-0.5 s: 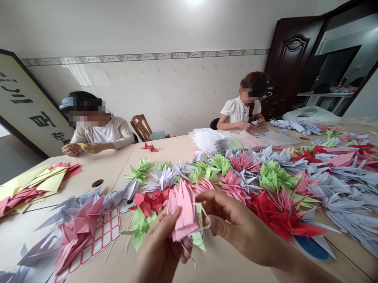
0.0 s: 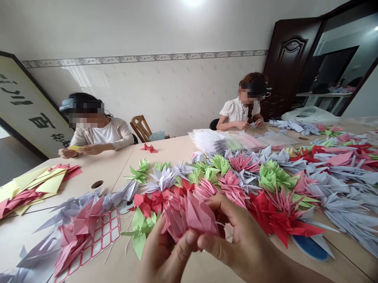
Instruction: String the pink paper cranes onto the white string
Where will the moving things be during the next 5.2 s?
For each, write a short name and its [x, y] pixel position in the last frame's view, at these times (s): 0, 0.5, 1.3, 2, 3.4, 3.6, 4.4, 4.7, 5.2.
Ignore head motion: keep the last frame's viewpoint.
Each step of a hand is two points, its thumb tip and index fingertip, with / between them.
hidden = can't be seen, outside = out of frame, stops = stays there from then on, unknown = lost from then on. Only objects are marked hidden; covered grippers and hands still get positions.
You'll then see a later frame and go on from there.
bunch of pink paper cranes on white string: [190, 218] [193, 221] [185, 213] [189, 216] [196, 208] [198, 206] [199, 208] [201, 212] [206, 225]
left hand: [195, 228]/[194, 224] [184, 237]/[195, 220] [183, 223]/[184, 232] [198, 234]/[198, 224] unknown
right hand: [198, 239]/[197, 218] [207, 224]/[200, 219] [205, 212]/[201, 205] [206, 230]/[196, 213] [218, 207]/[207, 197] [221, 200]/[213, 191] [229, 205]/[214, 197] [233, 214]/[222, 210] [235, 233]/[228, 233]

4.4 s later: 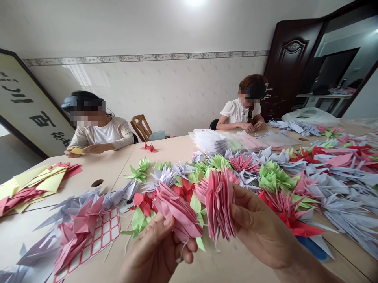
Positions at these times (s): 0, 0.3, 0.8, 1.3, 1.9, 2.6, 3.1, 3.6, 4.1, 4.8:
bunch of pink paper cranes on white string: [200, 208] [202, 211] [207, 224] [204, 224] [198, 209] [196, 216] [183, 234] [176, 227] [183, 236] [181, 234]
left hand: [176, 219]/[184, 222] [178, 218]/[186, 220] [181, 219]/[194, 216] [176, 218]/[186, 217] [192, 230]/[195, 220] [189, 229]/[184, 214] [184, 210]/[185, 198] [168, 203]/[173, 197] [178, 208]/[182, 204] [181, 208]/[183, 209]
right hand: [230, 205]/[215, 197] [234, 213]/[223, 210] [236, 232]/[229, 233] [233, 234]/[227, 236] [210, 208]/[199, 201] [204, 206]/[193, 204] [188, 215]/[173, 221] [204, 218]/[197, 203] [202, 231]/[196, 220] [202, 237]/[193, 217]

